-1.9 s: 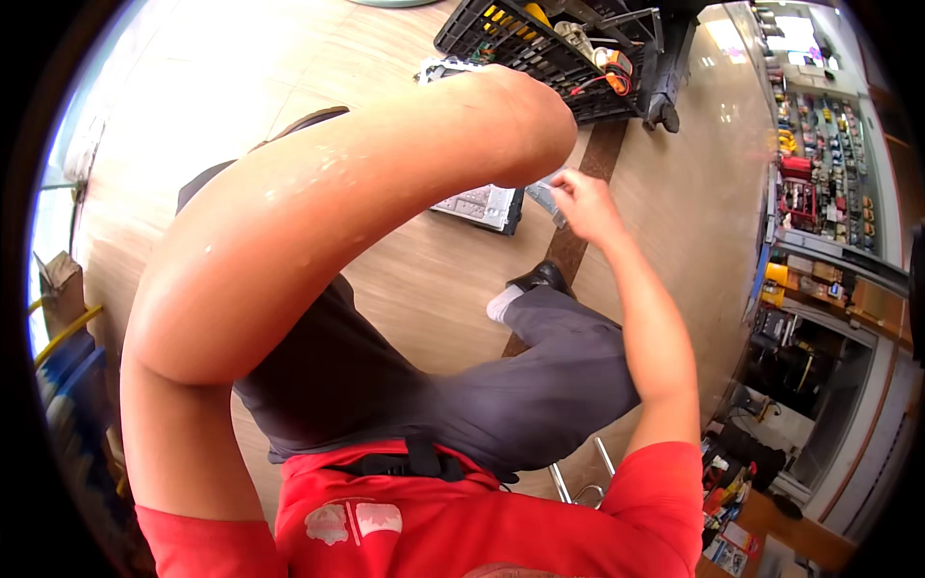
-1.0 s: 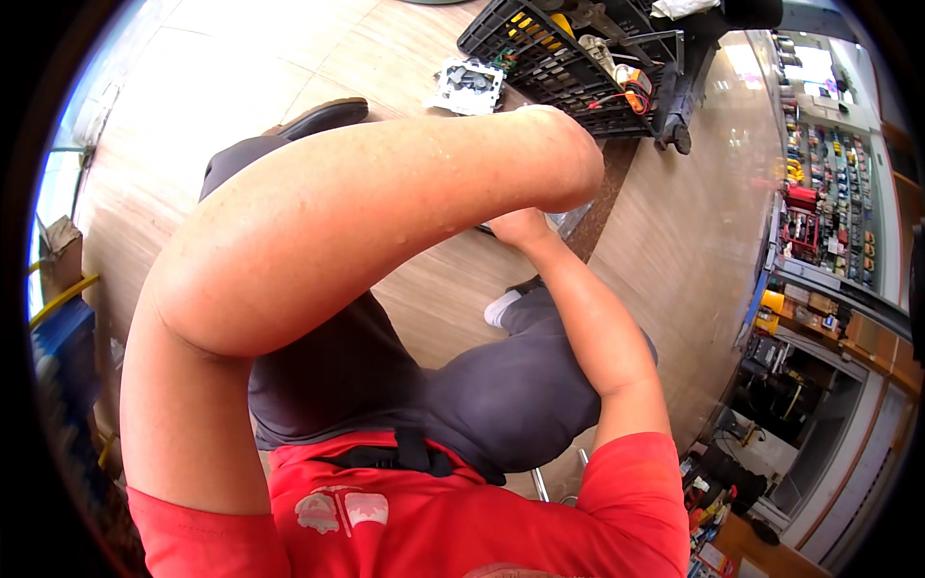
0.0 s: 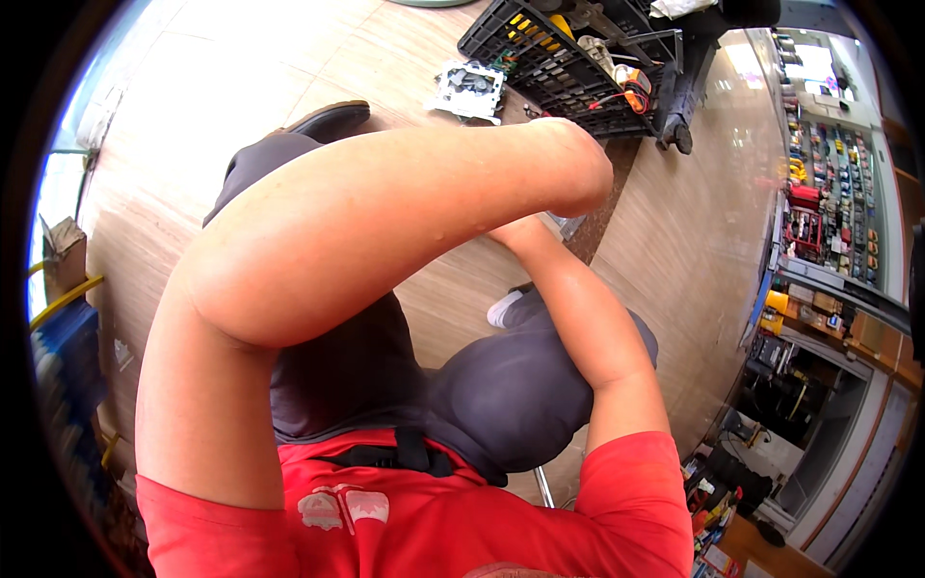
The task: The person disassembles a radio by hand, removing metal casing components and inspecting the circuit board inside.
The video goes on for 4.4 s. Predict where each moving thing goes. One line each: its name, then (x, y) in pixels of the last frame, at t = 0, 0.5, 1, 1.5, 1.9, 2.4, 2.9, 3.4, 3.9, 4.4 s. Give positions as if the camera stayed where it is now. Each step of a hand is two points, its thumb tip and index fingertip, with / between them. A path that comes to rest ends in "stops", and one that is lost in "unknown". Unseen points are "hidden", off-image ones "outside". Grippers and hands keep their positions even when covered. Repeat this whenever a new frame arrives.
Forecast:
left hand: (550, 200)/(549, 194) (548, 193)/(542, 189) (553, 199)/(548, 185) (543, 176)/(536, 168) (540, 188)/(543, 179) (535, 189)/(530, 176) (534, 192)/(534, 179) (539, 196)/(537, 185) stops

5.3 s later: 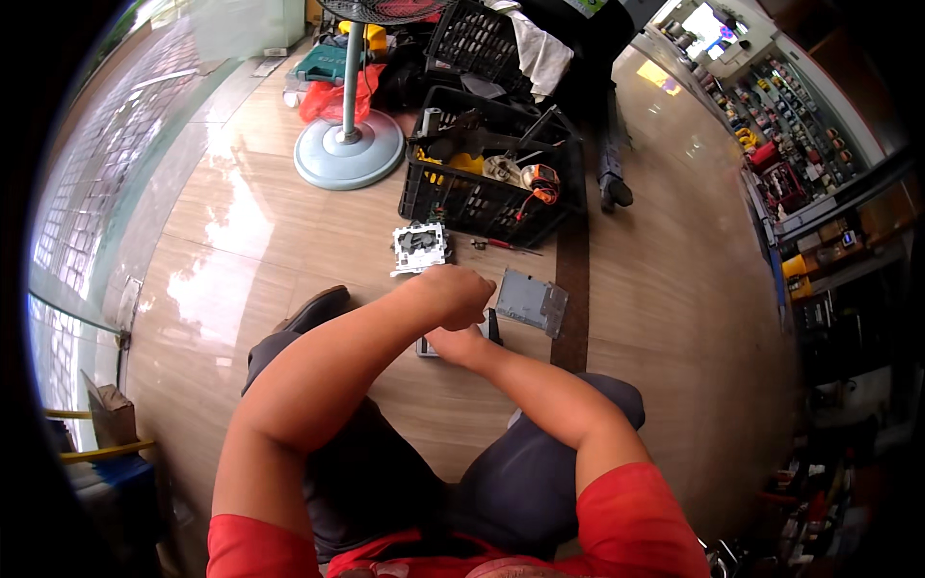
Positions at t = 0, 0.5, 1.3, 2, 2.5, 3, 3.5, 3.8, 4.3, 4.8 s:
left hand: (477, 323)/(475, 300) (472, 319)/(474, 296) (469, 320)/(463, 305) (468, 312)/(467, 305) (474, 315)/(471, 298) (464, 307)/(464, 300) (462, 308)/(464, 304) (472, 318)/(472, 298) (463, 315)/(465, 293) (454, 312)/(465, 277)
right hand: (420, 315)/(421, 304) (420, 317)/(415, 309) (416, 318)/(418, 302) (428, 328)/(425, 315) (429, 321)/(426, 305) (442, 315)/(448, 302) (440, 336)/(439, 329) (425, 327)/(420, 315) (426, 331)/(422, 326) (464, 320)/(461, 320)

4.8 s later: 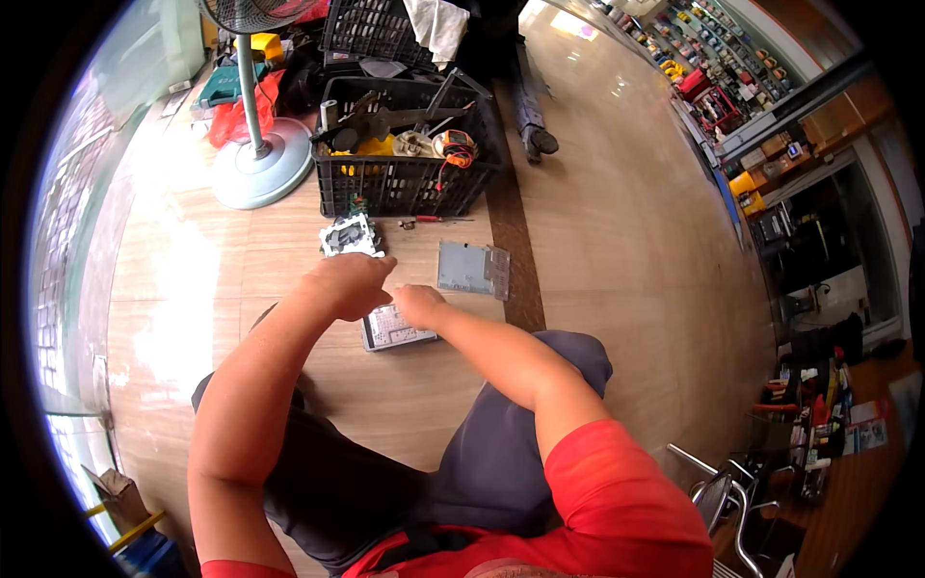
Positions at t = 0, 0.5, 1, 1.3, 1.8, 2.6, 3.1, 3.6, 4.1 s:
thin dark-handled screwdriver: hidden hidden (483, 279) (477, 278) (473, 269) (421, 313) (461, 240) (491, 198) (458, 211)
left hand: (384, 300)/(389, 262) (361, 296)/(365, 261) (371, 312)/(374, 283) (360, 313)/(367, 283) (354, 322)/(363, 287) (366, 303)/(361, 284) (374, 308)/(368, 288) (380, 297)/(363, 312) (375, 308)/(372, 326)
right hand: (407, 305)/(405, 305) (485, 287)/(488, 286) (476, 295)/(480, 296) (469, 290)/(475, 290) (466, 276)/(471, 277) (432, 322)/(438, 320) (476, 260)/(480, 258) (501, 232)/(507, 234) (472, 240)/(478, 243)

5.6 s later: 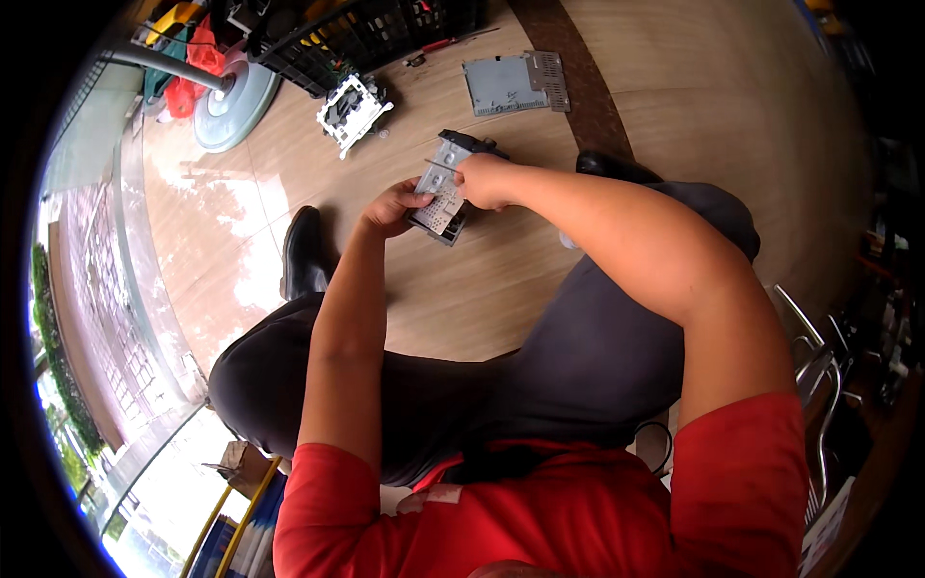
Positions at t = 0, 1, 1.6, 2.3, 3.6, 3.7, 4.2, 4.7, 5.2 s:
perforated metal bracket: (438, 204) (425, 60) (419, 34) (426, 96) (450, 167) (444, 153) (428, 139) (408, 128) (417, 136)
thin dark-handled screwdriver: (444, 166) hidden outside (483, 30) (455, 150) (450, 136) (449, 120) (463, 128) (446, 115)
left hand: (431, 195)/(447, 185) (395, 85)/(393, 84) (376, 92)/(384, 71) (404, 118)/(407, 113) (422, 175)/(434, 173) (414, 164)/(426, 163) (390, 145)/(407, 150) (374, 135)/(393, 141) (372, 128)/(402, 142)
right hand: (463, 201)/(464, 194) (450, 6)/(442, 3) (449, 2)/(435, 9) (449, 73)/(434, 54) (459, 144)/(446, 121) (464, 129)/(451, 102) (471, 124)/(452, 89) (463, 134)/(435, 112) (448, 117)/(436, 105)

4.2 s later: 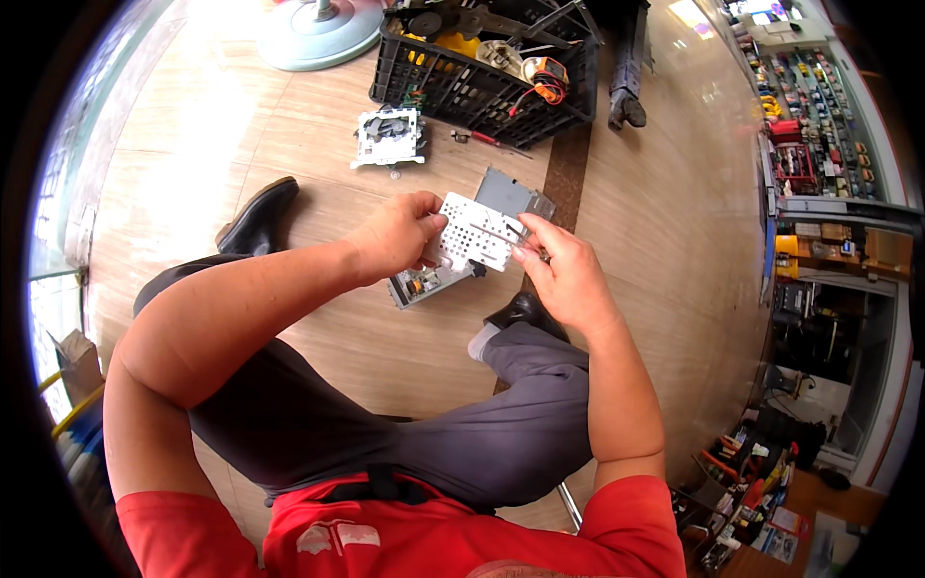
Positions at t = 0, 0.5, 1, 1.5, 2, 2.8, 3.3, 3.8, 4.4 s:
perforated metal bracket: (474, 234) (472, 219) (474, 230) (477, 230) (468, 227) (444, 243) (446, 247) (456, 254) (462, 257)
thin dark-handled screwdriver: (504, 238) (517, 255) (515, 240) (546, 211) (532, 217) (474, 246) (465, 257) (468, 261) (470, 250)
left hand: (445, 215)/(448, 226) (443, 201)/(446, 212) (447, 195)/(449, 218) (462, 220)/(455, 225) (452, 236)/(446, 227) (440, 206)/(432, 228) (452, 228)/(439, 236) (463, 236)/(453, 241) (473, 244)/(453, 231)
right hand: (517, 253)/(521, 219) (513, 259)/(510, 233) (514, 242)/(515, 230) (515, 226)/(508, 232) (502, 224)/(499, 230) (461, 263)/(472, 256) (446, 278)/(463, 267) (452, 287)/(468, 273) (459, 282)/(475, 272)

